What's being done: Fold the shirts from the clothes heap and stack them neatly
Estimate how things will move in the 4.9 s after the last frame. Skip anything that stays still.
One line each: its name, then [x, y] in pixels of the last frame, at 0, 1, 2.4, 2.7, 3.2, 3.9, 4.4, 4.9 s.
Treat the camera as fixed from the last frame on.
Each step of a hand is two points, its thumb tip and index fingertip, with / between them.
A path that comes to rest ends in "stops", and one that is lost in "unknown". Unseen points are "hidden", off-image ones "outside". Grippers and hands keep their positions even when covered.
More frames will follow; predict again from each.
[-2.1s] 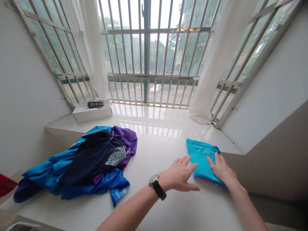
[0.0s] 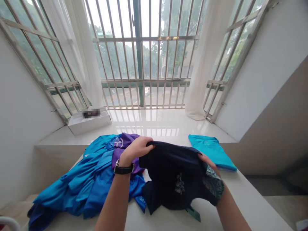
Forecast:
navy shirt with patterned shoulders: [174, 176] [171, 173] [181, 170] [171, 172] [171, 172] [169, 174] [164, 172] [170, 183]
left hand: [154, 146]/[152, 150] [147, 149]/[151, 147] [145, 132]/[144, 136] [145, 134]/[142, 138] [138, 130]/[131, 140] [138, 137]/[138, 141] [130, 138]/[130, 141] [189, 174]/[190, 155]
right hand: [195, 157]/[187, 151] [195, 155]/[186, 156] [209, 150]/[210, 154] [199, 155]/[196, 153] [202, 152]/[200, 152] [195, 159]/[191, 155] [192, 156]/[191, 153] [188, 159]/[185, 154]

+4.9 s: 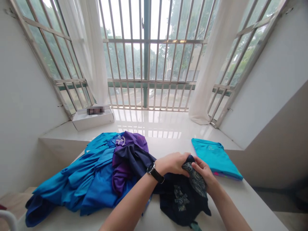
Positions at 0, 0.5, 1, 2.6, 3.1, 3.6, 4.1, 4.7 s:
navy shirt with patterned shoulders: [171, 186] [165, 165] [170, 183] outside [175, 214] [174, 214] [173, 210] [173, 214]
left hand: [192, 178]/[193, 158] [161, 144]/[161, 147] [182, 190]/[185, 171] [136, 145]/[138, 138] [147, 150]/[143, 150] [148, 152]/[144, 152] [140, 147]/[138, 144] [163, 174]/[159, 160]
right hand: [191, 162]/[188, 157] [188, 162]/[181, 161] [185, 167]/[181, 171] [264, 213]/[224, 177] [189, 159]/[186, 157] [184, 174]/[182, 166] [198, 148]/[197, 146] [180, 161]/[179, 156]

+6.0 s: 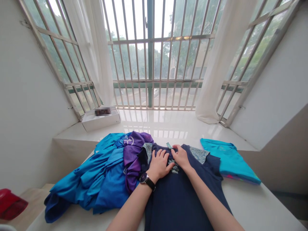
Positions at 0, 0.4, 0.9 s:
navy shirt with patterned shoulders: [177, 200] [178, 206] [179, 212]
right hand: [171, 148]/[171, 146] [171, 151]/[171, 147] [175, 156]/[171, 150]

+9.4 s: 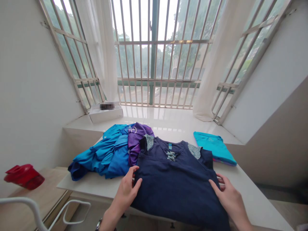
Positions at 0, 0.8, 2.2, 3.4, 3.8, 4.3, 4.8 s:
navy shirt with patterned shoulders: [175, 182] [173, 178] [178, 175] [174, 178] [173, 177] stops
left hand: [141, 176]/[140, 167] [146, 143]/[144, 141] [154, 141]/[156, 141] [205, 166]/[202, 164] [210, 177]/[211, 173] [202, 182]/[204, 179] [207, 164]/[207, 163]
right hand: [211, 177]/[215, 174] [213, 178]/[215, 174] [152, 156]/[149, 156] [208, 161]/[210, 159] [208, 158]/[213, 164] [195, 158]/[196, 158] [207, 157]/[203, 161]

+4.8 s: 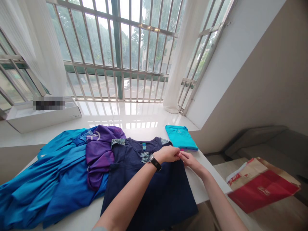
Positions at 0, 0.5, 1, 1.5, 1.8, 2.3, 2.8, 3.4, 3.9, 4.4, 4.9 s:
navy shirt with patterned shoulders: [148, 181] [149, 183] [148, 185] [148, 185] [150, 187] [150, 183] [153, 186] [150, 183] [150, 183] stops
left hand: [178, 158]/[178, 157] [143, 157]/[141, 158] [121, 164]/[118, 166] [104, 182]/[101, 169] [98, 221]/[96, 209] [104, 229]/[111, 218] [123, 214]/[131, 209] [184, 160]/[186, 154] [179, 166]/[189, 162] [178, 162]/[179, 165] [164, 171]/[166, 171]
right hand: [178, 153]/[175, 155] [177, 162]/[177, 163] [179, 162]/[180, 162] [165, 157]/[163, 157] [107, 168]/[107, 164] [114, 170]/[116, 167] [135, 161]/[134, 157] [203, 208]/[202, 206] [193, 201]/[193, 192] [193, 204]/[189, 198] [190, 213]/[187, 201]

